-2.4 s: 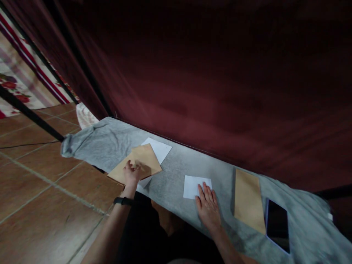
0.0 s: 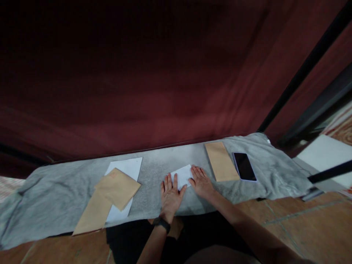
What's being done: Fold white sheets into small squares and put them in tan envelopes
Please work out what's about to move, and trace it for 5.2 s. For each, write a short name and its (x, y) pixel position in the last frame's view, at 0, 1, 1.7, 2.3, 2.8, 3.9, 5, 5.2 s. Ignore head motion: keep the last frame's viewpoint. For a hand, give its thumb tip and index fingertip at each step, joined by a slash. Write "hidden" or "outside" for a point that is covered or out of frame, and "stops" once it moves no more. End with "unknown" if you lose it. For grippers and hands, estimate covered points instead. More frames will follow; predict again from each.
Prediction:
folded white paper: (183, 177) (180, 178) (180, 179) (170, 161) (179, 178) stops
left hand: (184, 186)/(175, 175) (184, 187)/(181, 176) (186, 188)/(183, 177) (166, 186)/(157, 178) (180, 187)/(178, 177) (172, 181)/(171, 173) (178, 194)/(182, 189) (180, 190)/(182, 182)
right hand: (190, 180)/(191, 169) (188, 180)/(186, 170) (182, 171)/(178, 169) (180, 164)/(177, 165) (187, 189)/(183, 188) (188, 177)/(188, 167) (186, 187)/(182, 179) (186, 190)/(182, 180)

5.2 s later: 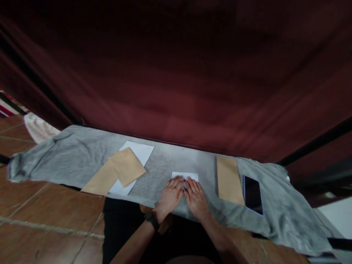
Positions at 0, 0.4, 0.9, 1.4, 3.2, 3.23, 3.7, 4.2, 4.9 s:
tan envelope: (127, 166) (127, 166) (127, 166) (127, 166) (151, 178) (152, 178) (160, 184) (168, 185) (167, 189)
left hand: (181, 191)/(185, 184) (184, 187)/(181, 176) (182, 188)/(181, 176) (181, 191)/(176, 177) (169, 190)/(172, 188) (170, 190)/(172, 188) (173, 201)/(172, 174) (179, 197)/(181, 171) (181, 201)/(184, 178)
right hand: (186, 193)/(185, 182) (192, 191)/(193, 181) (185, 188)/(187, 177) (188, 188)/(194, 177) (169, 182)/(167, 182) (170, 182)/(167, 182) (177, 185)/(175, 183) (191, 182)/(188, 178) (183, 186)/(182, 188)

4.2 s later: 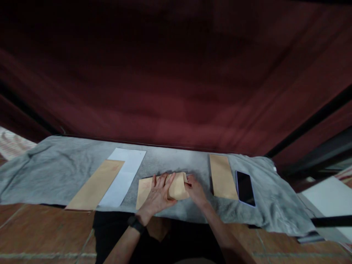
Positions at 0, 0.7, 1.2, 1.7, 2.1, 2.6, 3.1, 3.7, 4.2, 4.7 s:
folded white paper: (181, 183) (181, 183) (181, 183) (181, 183) (181, 184) (187, 177) (182, 178) (183, 184) (186, 183) hidden
tan envelope: (163, 190) (162, 193) (172, 202) (164, 200) (147, 194) (147, 194) (147, 194) (150, 195) (160, 192) (162, 193)
left hand: (175, 200)/(175, 174) (177, 204)/(178, 180) (169, 213)/(178, 190) (164, 211)/(169, 187) (148, 205)/(147, 183) (150, 205)/(144, 183) (150, 206)/(143, 183) (154, 207)/(149, 183) (164, 205)/(162, 180) (167, 204)/(165, 180)
right hand: (186, 184)/(183, 180) (178, 189)/(177, 191) unknown

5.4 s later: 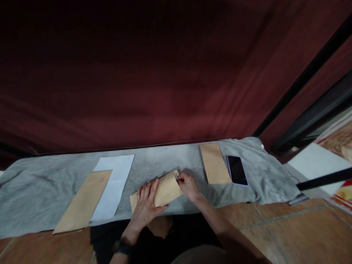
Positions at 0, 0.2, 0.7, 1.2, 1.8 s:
tan envelope: (157, 194) (157, 193) (158, 180) (157, 179) (165, 169)
left hand: (164, 203)/(158, 180) (164, 203)/(158, 181) (158, 195)/(146, 181) (167, 192)/(164, 191) unknown

